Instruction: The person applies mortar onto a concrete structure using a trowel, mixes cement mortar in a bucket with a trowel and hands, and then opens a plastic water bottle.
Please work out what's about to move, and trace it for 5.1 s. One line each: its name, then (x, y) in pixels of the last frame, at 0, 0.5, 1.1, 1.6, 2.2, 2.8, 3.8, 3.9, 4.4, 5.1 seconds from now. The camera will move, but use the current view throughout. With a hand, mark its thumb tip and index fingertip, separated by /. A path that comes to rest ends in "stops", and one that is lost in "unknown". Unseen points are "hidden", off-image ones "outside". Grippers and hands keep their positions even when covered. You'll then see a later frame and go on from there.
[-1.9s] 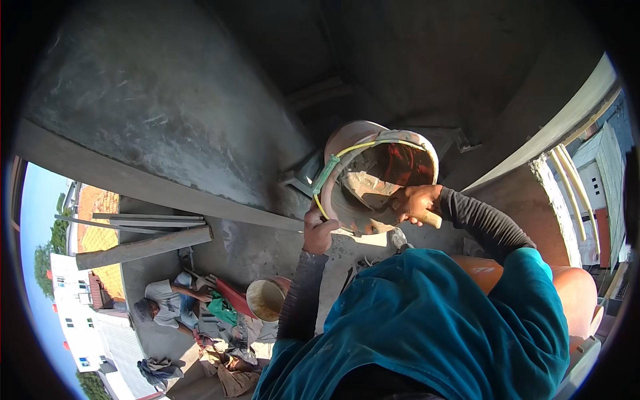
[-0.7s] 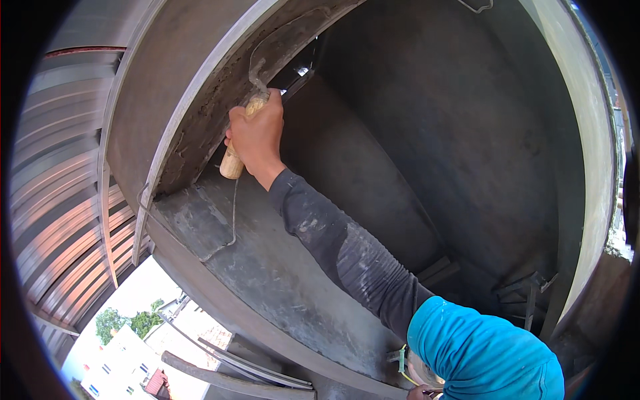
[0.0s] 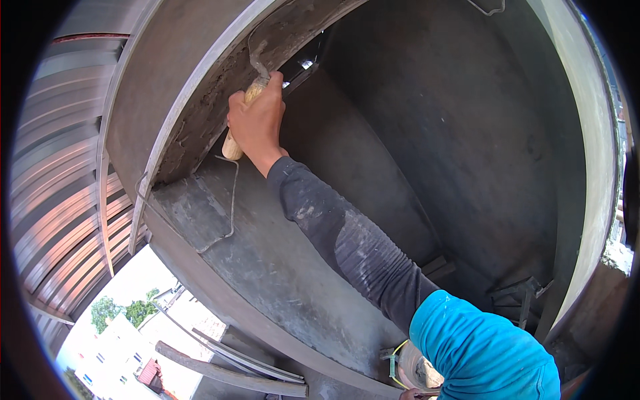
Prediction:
mortar bucket with yellow and green handle: (416, 368) (438, 355) (451, 337) (457, 336) (430, 366) (442, 354) (450, 338) (450, 336) (446, 336) (445, 331)
trowel with wooden handle: (256, 62) (315, 240) (470, 339) (457, 360) (264, 139) (288, 252) (463, 318) (458, 322) (466, 316) (486, 352)
left hand: (372, 376)/(373, 373) (402, 370)/(404, 366) (419, 371)/(419, 367) (418, 373)/(420, 365) (419, 382)/(424, 381) (424, 387)/(425, 386) (426, 376)/(425, 362) (425, 374)/(425, 359) (424, 370)/(426, 362) (420, 373)/(420, 364)
right hand: (241, 94)/(260, 79) (336, 269)/(338, 253) (483, 345)/(484, 340) (467, 369)/(460, 368) (257, 177)/(267, 166) (307, 280)/(308, 265) (473, 331)/(478, 324) (471, 328)/(474, 319) (479, 328)/(481, 317) (497, 362)/(492, 356)

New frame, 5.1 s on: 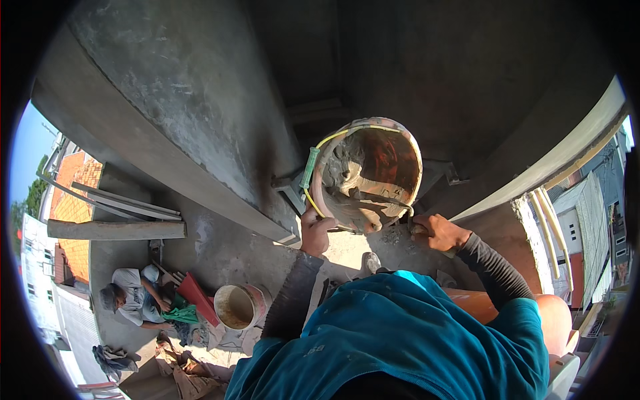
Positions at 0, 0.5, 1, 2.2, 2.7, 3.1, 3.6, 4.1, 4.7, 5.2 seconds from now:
mortar bucket with yellow and green handle: (366, 175) (357, 141) (364, 129) (358, 167) (373, 188) (377, 189) (383, 191) (399, 187) (401, 189) (393, 164)
trowel with wooden handle: (405, 218) (405, 200) (412, 182) (456, 62) hidden hidden hidden hidden hidden (430, 197)
left hand: (331, 221)/(331, 209) (330, 194)/(328, 190) (343, 180)/(338, 172) (332, 207)/(332, 191) (352, 213)/(355, 217) (351, 215)/(357, 217) (365, 221)/(363, 216) (370, 210)/(370, 209) (368, 218)/(369, 202) (362, 207)/(364, 193)
right hand: (417, 235)/(410, 226) (419, 227)/(420, 204) (429, 202)/(418, 208) (464, 113)/(469, 91) unknown

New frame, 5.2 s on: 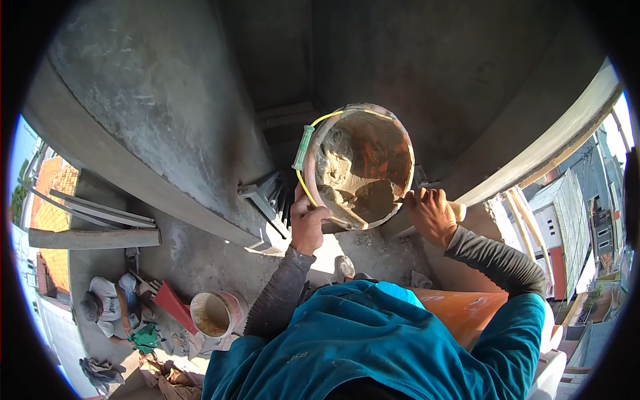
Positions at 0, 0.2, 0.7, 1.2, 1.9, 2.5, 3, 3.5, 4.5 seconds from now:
mortar bucket with yellow and green handle: (358, 167) (355, 155) (362, 126) (382, 116) (399, 137) (381, 149) (333, 129) (352, 166) (332, 208)
trowel with wooden handle: (398, 200) (385, 203) outside hidden hidden outside (438, 231) (375, 261) (459, 218)
left hand: (326, 212)/(329, 197) (325, 202)/(323, 193) (315, 178)/(318, 161) (336, 152)/(339, 143) (354, 162)/(358, 154) (336, 183)/(343, 173) (289, 175)/(289, 158) (295, 205)/(298, 196) (296, 217)/(299, 216)
right hand: (418, 206)/(418, 193) (401, 222)/(399, 205) (496, 50)/(509, 35) unknown

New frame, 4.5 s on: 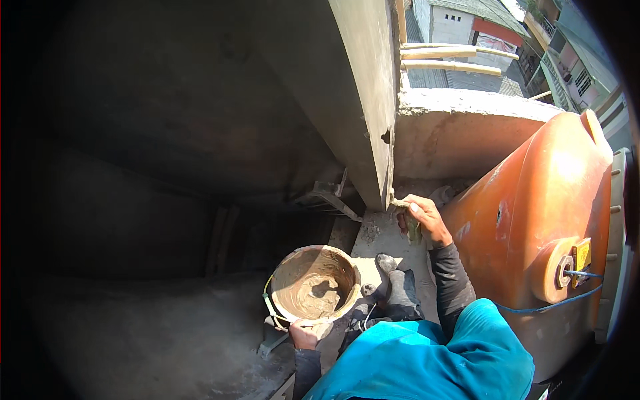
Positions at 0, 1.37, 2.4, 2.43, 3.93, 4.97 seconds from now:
mortar bucket with yellow and green handle: (315, 286) (331, 297) (326, 302) stops
trowel with wooden handle: (394, 201) (373, 182) (337, 160) (335, 158) (334, 174) (374, 176)
left hand: (307, 325)/(307, 320) (311, 328)/(311, 325) (310, 333)/(310, 332) (311, 333)/(310, 332) (309, 334)/(311, 324) (324, 335)/(317, 336)
right hand: (407, 205)/(394, 213) (381, 196)/(378, 199) (335, 180)/(337, 185) (335, 178)/(337, 183) (336, 191)/(341, 193) (384, 185)/(382, 196)

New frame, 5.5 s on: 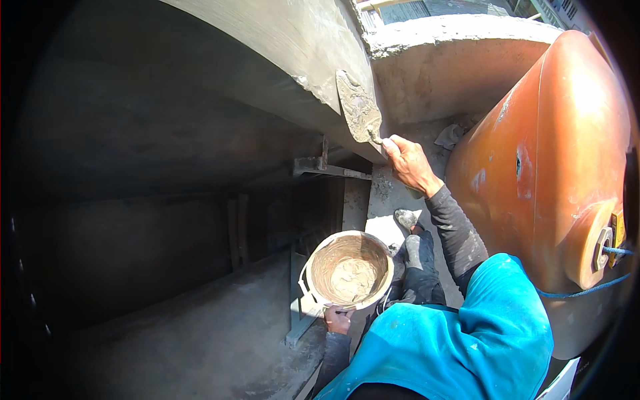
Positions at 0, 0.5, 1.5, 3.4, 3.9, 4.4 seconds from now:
mortar bucket with yellow and green handle: (349, 271) (346, 263) (340, 261) hidden hidden hidden
trowel with wooden handle: (371, 134) (341, 133) (338, 126) (336, 135) (330, 139) (364, 146)
left hand: (337, 307)/(340, 302) (349, 303)/(345, 300) (345, 294)/(344, 292) unknown
right hand: (382, 142)/(386, 152) (366, 145)/(374, 153) (361, 140)/(370, 148) (343, 161)/(357, 161) (337, 160)/(350, 160) (369, 167)/(375, 172)

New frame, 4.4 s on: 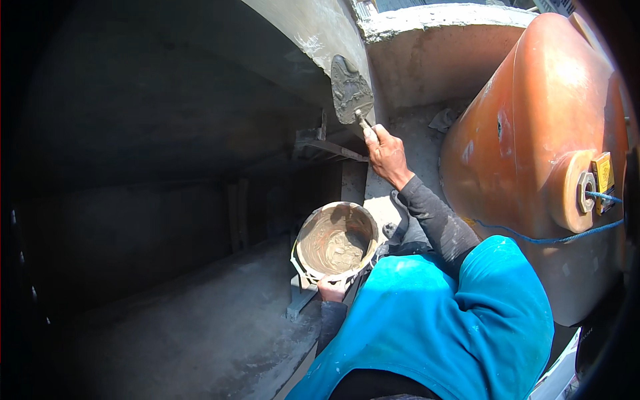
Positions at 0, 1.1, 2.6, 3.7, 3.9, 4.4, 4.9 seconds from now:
mortar bucket with yellow and green handle: hidden (337, 242) (335, 243) (381, 274) (399, 312) (427, 368) (449, 379)
trowel with wooden handle: (358, 114) (343, 103) (338, 111) (392, 222) (412, 271) (391, 341) (417, 352)
right hand: (364, 132)/(369, 138) (360, 107)/(366, 120) (346, 132)/(354, 129) (407, 214)/(403, 212) (412, 267)/(419, 258) (393, 342)/(390, 333) (411, 345)/(410, 351)

